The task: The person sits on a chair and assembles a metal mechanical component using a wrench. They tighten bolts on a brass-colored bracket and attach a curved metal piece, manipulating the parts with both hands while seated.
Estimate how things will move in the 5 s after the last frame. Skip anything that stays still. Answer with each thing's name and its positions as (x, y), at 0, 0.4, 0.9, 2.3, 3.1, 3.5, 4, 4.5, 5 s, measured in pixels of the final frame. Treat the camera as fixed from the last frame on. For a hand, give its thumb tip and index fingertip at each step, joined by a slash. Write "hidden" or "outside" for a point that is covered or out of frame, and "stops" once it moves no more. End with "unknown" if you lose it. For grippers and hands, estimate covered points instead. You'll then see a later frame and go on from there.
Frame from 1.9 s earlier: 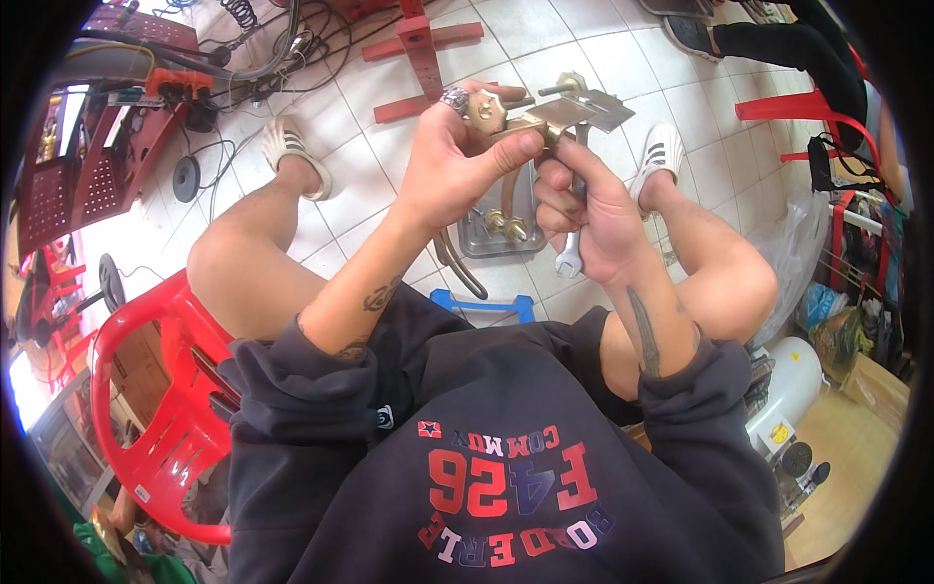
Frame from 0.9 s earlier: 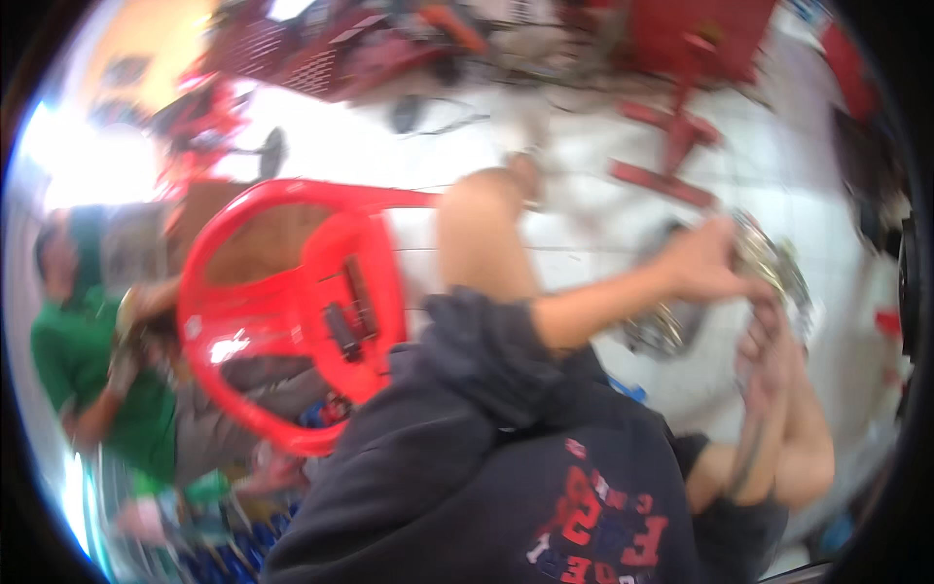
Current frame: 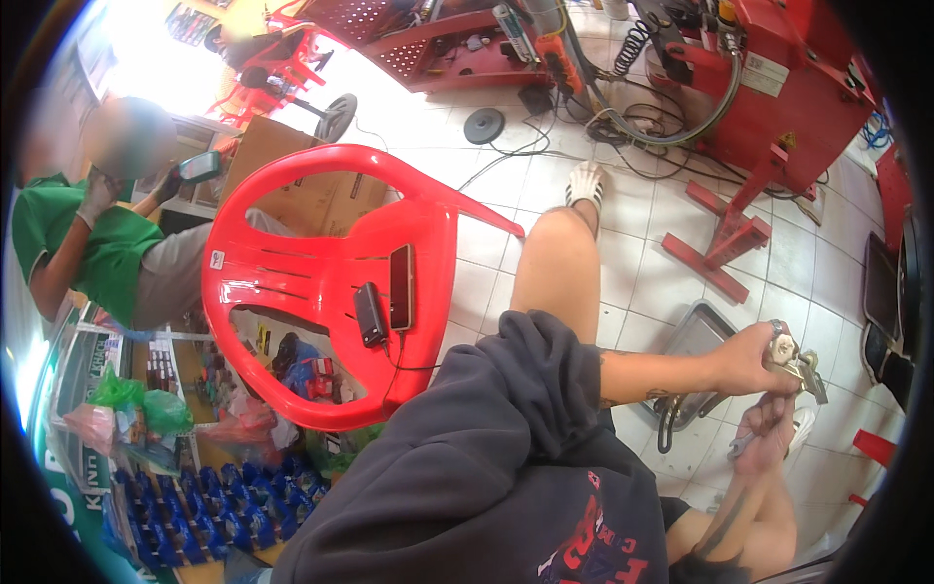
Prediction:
curved slotted metal lever: (671, 413) (693, 406) (680, 418) (676, 407) (672, 410) (671, 410) (673, 410) (670, 410) (687, 405)
silver combination wrench: (744, 441) (752, 429) (734, 420) (735, 430) (730, 430) (732, 432) (730, 430) (725, 435) (737, 432)

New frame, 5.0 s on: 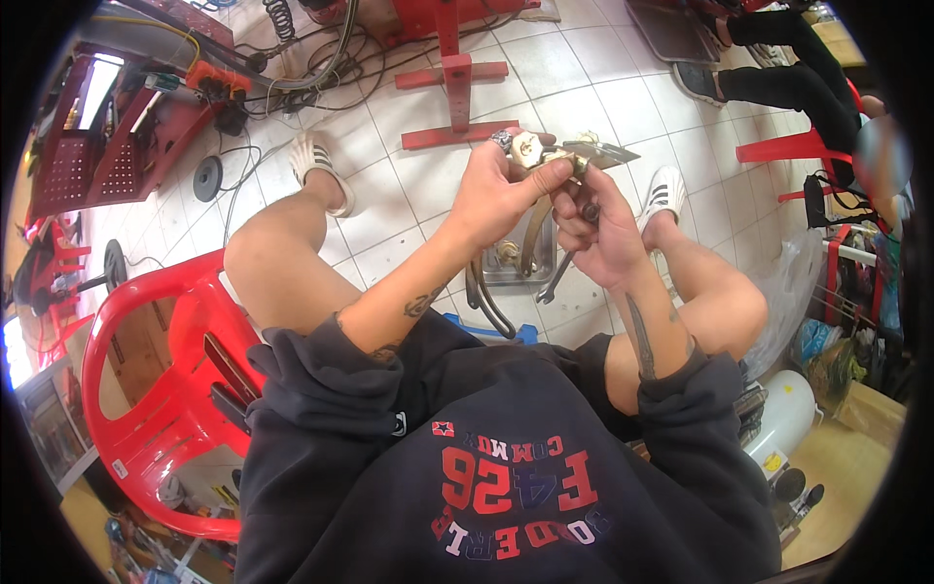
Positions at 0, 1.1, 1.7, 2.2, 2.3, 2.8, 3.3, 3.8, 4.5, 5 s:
curved slotted metal lever: (479, 285) (471, 281) (466, 281) (465, 277) (463, 280) (464, 281) (460, 289) stops

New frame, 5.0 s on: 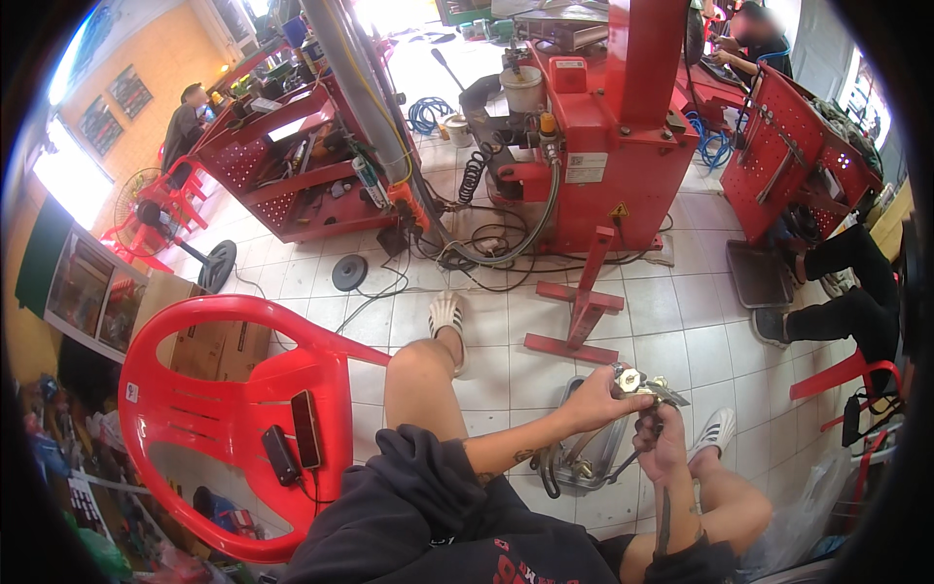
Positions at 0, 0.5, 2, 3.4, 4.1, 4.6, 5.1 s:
right hand: (660, 400)/(652, 408) (656, 402)/(652, 401) (661, 398)/(647, 404) (651, 397)/(637, 401) stops

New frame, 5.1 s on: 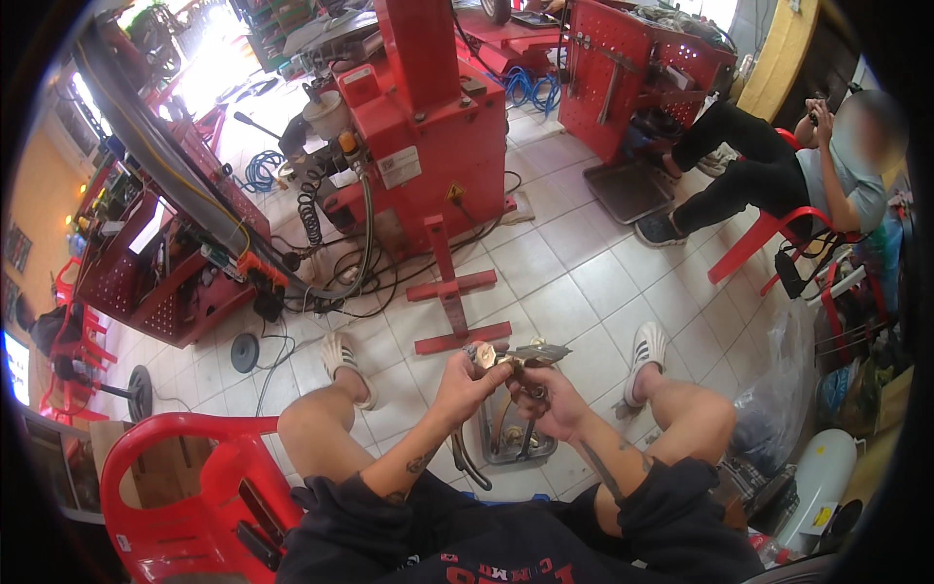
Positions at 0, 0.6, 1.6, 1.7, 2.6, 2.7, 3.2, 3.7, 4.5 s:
brass bracket with curved arm: (531, 355) (531, 355) (534, 358) (531, 357) (535, 361) (530, 361) (530, 363) (525, 371) (556, 362)
curved slotted metal lever: (458, 447) (457, 447) (458, 449) (459, 448) (460, 450) (459, 454) (459, 452) (473, 447) (468, 377)
silver combination wrench: (530, 426) (535, 427) (534, 428) (531, 434) (535, 427) (535, 427) (538, 427) (544, 428) (573, 416)
left hand: (508, 366)/(507, 345) (511, 369)/(507, 349) (511, 366)/(508, 351) (512, 366)/(508, 352) (515, 367)/(512, 357) (515, 366)/(512, 359) (518, 368)/(515, 364) (507, 354)/(517, 358) (518, 310)/(505, 311)
right hand: (526, 365)/(514, 371) (526, 364)/(514, 368) (529, 365)/(515, 373) (525, 366)/(509, 374) (529, 365)/(517, 370) (530, 364)/(518, 372) (533, 367)/(516, 370) (539, 364)/(521, 374) (566, 359)/(563, 364)

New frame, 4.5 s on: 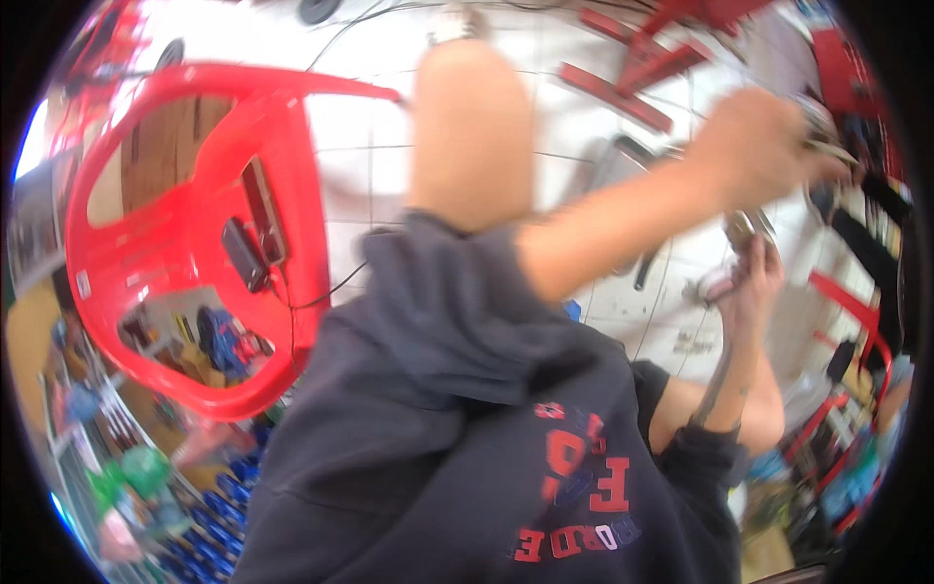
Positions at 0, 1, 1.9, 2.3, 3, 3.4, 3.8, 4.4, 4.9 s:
brass bracket with curved arm: (744, 228) (803, 216) (809, 225) (822, 258) (832, 270) (830, 270) (826, 264) (813, 255) (788, 225)
curved slotted metal lever: (654, 155) hidden hidden hidden (633, 161) (626, 159) (653, 173) stops
silver combination wrench: (715, 293) (781, 296) (775, 303) (788, 331) (799, 336) (794, 333) (789, 338) (778, 329) (762, 308)
left hand: (831, 190)/(796, 158) (660, 219)/(658, 219) (628, 190)/(624, 190) (627, 126)/(621, 128) (596, 100)/(606, 103) (594, 110)/(594, 113) (606, 74)/(603, 84) (413, 191)/(404, 186) (424, 183)/(423, 180)
right hand: (756, 236)/(748, 237) (832, 253)/(823, 252) (841, 257)/(829, 266) (852, 287)/(839, 297) (859, 303)/(849, 301) (856, 308)/(844, 305) (854, 301)/(842, 305) (839, 283)/(827, 286) (820, 255)/(809, 260)

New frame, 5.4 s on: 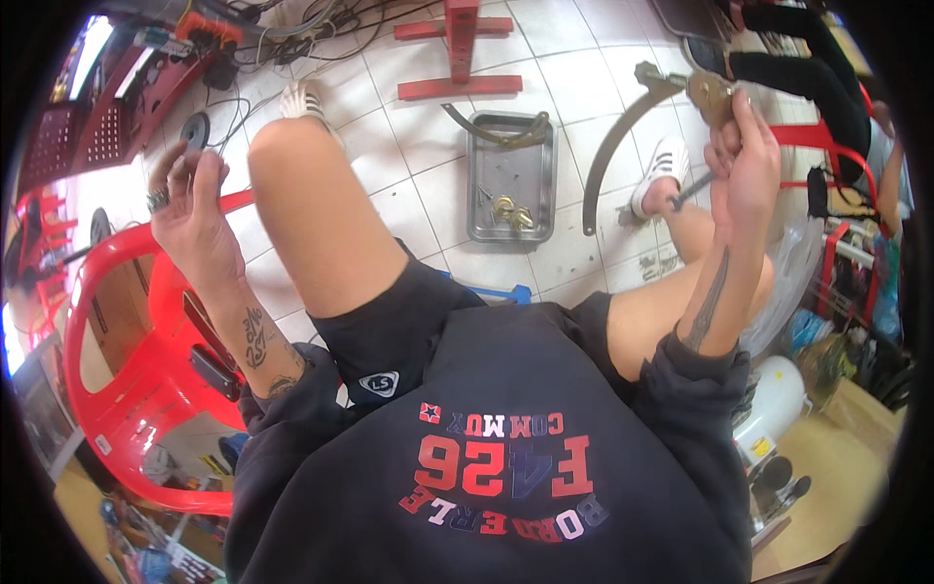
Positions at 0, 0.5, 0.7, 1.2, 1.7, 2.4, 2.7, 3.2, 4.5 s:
brass bracket with curved arm: (692, 91) (781, 111) (784, 130) (683, 102) (516, 124) (493, 111) (501, 108) (501, 112) (511, 138)
silver combination wrench: (698, 184) (762, 191) (768, 196) (717, 199) (755, 234) (789, 273) (825, 236) (574, 73) (550, 98)
left hand: (222, 157)/(204, 142) (515, 185)/(507, 171) (510, 180)/(499, 170) (602, 27)/(590, 61) (508, 126)/(541, 121) (472, 71)/(542, 56) (481, 68)/(543, 60) (495, 79)/(528, 69) (483, 37)/(527, 76)
right hand: (739, 93)/(733, 116) (818, 118)/(811, 131) (818, 125)/(812, 139) (652, 119)/(647, 132) (512, 179)/(526, 169) (835, 262)/(842, 252) (813, 235)/(816, 224) (594, 91)/(572, 74) (576, 104)/(590, 99)

